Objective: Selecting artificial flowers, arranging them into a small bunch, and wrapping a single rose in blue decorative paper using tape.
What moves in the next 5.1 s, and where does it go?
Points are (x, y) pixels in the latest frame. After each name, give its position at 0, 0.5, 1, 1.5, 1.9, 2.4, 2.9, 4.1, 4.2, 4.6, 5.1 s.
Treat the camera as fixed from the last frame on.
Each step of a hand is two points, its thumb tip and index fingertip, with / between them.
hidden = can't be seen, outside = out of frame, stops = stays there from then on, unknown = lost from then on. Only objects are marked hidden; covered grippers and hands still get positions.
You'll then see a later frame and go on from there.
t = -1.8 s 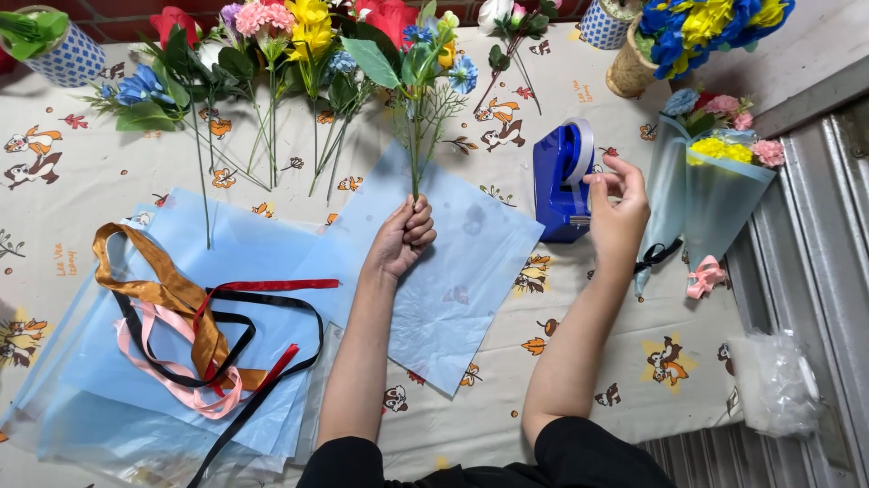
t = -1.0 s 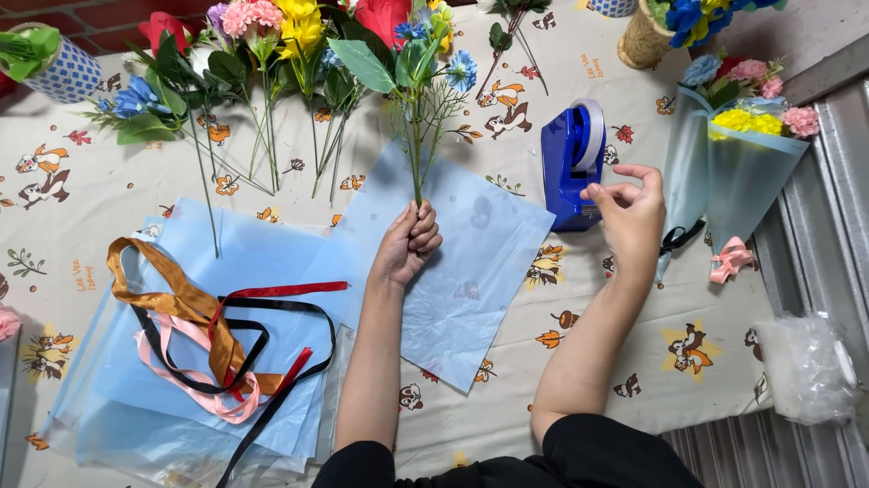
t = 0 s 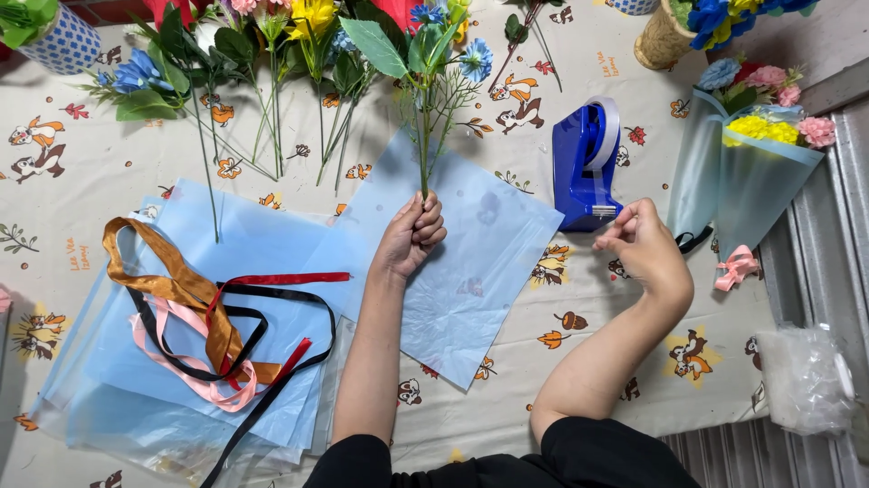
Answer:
red rose bunch with blue flowers and leaves: (424, 79) (442, 79) (464, 86) (484, 88) (488, 86) (461, 84) (457, 74) stops
strip of clear tape: (603, 233) (533, 203) (459, 189) (462, 189) (466, 189) (464, 180) (458, 180) hidden hidden hidden hidden
left hand: (420, 191)/(425, 207) (432, 195)/(438, 211) (447, 197)/(454, 213) (453, 198)/(464, 210) (459, 197)/(467, 213) (451, 194)/(459, 210) stops
right hand: (602, 245)/(618, 224) (535, 222)/(549, 174) (459, 186)/(476, 181) (458, 185)/(486, 176) (460, 190)/(495, 178) (469, 169)/(491, 160) (466, 180)/(489, 159) (463, 183)/(482, 155) (466, 180)/(483, 155) (492, 165)/(492, 151) (463, 180)/(484, 151)

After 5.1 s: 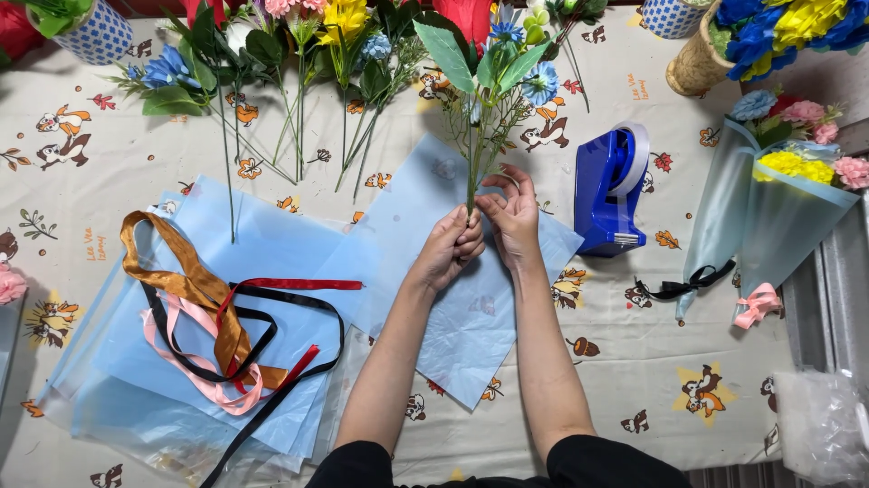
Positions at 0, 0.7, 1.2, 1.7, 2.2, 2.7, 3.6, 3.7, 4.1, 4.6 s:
red rose bunch with blue flowers and leaves: (482, 95) (484, 97) (496, 99) (510, 104) (514, 104) (506, 102) (505, 99) (509, 99) (509, 100) (524, 105)
left hand: (467, 206)/(474, 222) (468, 211)/(472, 229) (470, 213)/(473, 231) (477, 217)/(478, 235) (478, 218)/(481, 237) (475, 215)/(478, 233) (474, 207)/(481, 222) (476, 208)/(484, 223) (478, 211)/(493, 224) (491, 230)/(497, 252)
right hand: (480, 198)/(503, 169) (479, 200)/(495, 174) (479, 204)/(497, 176) (481, 206)/(493, 172) (484, 208)/(498, 168) (500, 203)/(501, 169) (484, 195)/(464, 184) (483, 195)/(465, 186) (483, 194)/(471, 197) (490, 194)/(476, 192)

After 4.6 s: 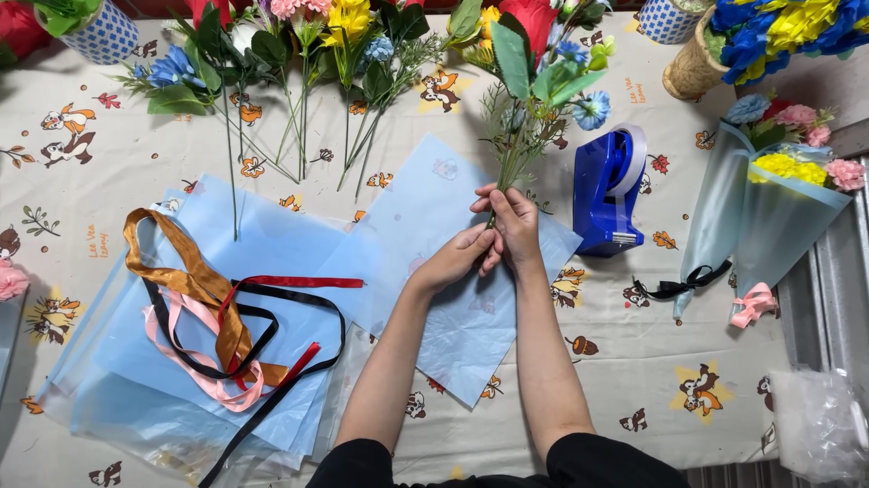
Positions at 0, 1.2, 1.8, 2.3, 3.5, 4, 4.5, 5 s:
red rose bunch with blue flowers and leaves: (527, 106) (514, 115) (465, 194) (518, 173) (459, 214) stops
left hand: (494, 227)/(500, 249) (513, 244)/(511, 259) (404, 236)/(412, 244) (449, 252)/(446, 224) (432, 247)/(437, 245) (397, 233)/(412, 238) stops
right hand: (494, 192)/(480, 190) (496, 202)/(489, 183) (457, 273)/(450, 262) (503, 272)/(491, 258) (475, 286)/(489, 289) (625, 216)/(656, 204) (627, 214)/(655, 209) (615, 267)/(637, 262)

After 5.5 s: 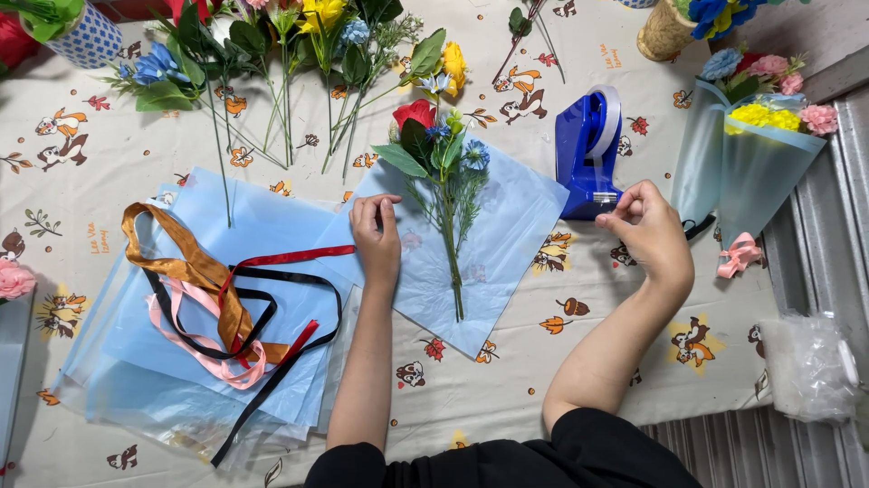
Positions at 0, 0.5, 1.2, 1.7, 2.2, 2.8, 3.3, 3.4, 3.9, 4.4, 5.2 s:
strip of clear tape: (604, 213) (605, 221) (444, 228) (447, 229) (447, 227) (451, 225) (466, 206) (464, 208) (451, 230) (458, 262) (456, 272)
left hand: (383, 199)/(398, 205) (385, 201)/(400, 205) (437, 225)/(438, 221) (449, 226)/(443, 226) (447, 229)/(443, 223) (451, 228)/(442, 231) (441, 227)/(429, 230) (434, 225)/(424, 228) (445, 228)/(436, 229) (450, 260)/(433, 270) (446, 273)/(429, 280)
right hand: (603, 222)/(620, 212) (607, 228)/(624, 216) (455, 227)/(453, 212) (455, 229)/(456, 206) (454, 226)/(453, 209) (459, 217)/(462, 189) (505, 182)/(515, 162) (502, 189)/(512, 166) (463, 227)/(471, 191) (469, 262)/(471, 228) (465, 275)/(466, 245)

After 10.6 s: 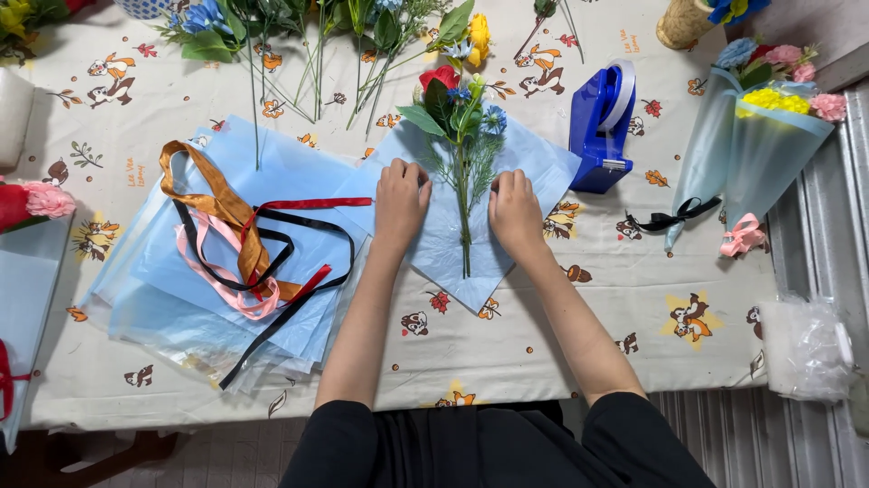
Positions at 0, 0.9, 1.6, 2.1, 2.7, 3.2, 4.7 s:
light blue wrapping paper sheet: (470, 197) (470, 197) (465, 184) stops
left hand: (428, 186)/(422, 185) (439, 170)/(420, 144) (438, 170)/(420, 143) (439, 169)/(421, 143) (473, 193)/(454, 195) (465, 266)/(468, 248) (472, 259)/(474, 250)
right hand: (494, 194)/(498, 188) (495, 209)/(490, 199) (464, 286)/(468, 281) (462, 229)/(465, 221) (466, 230)/(474, 218) (464, 227)/(472, 213) (611, 167)/(641, 156)

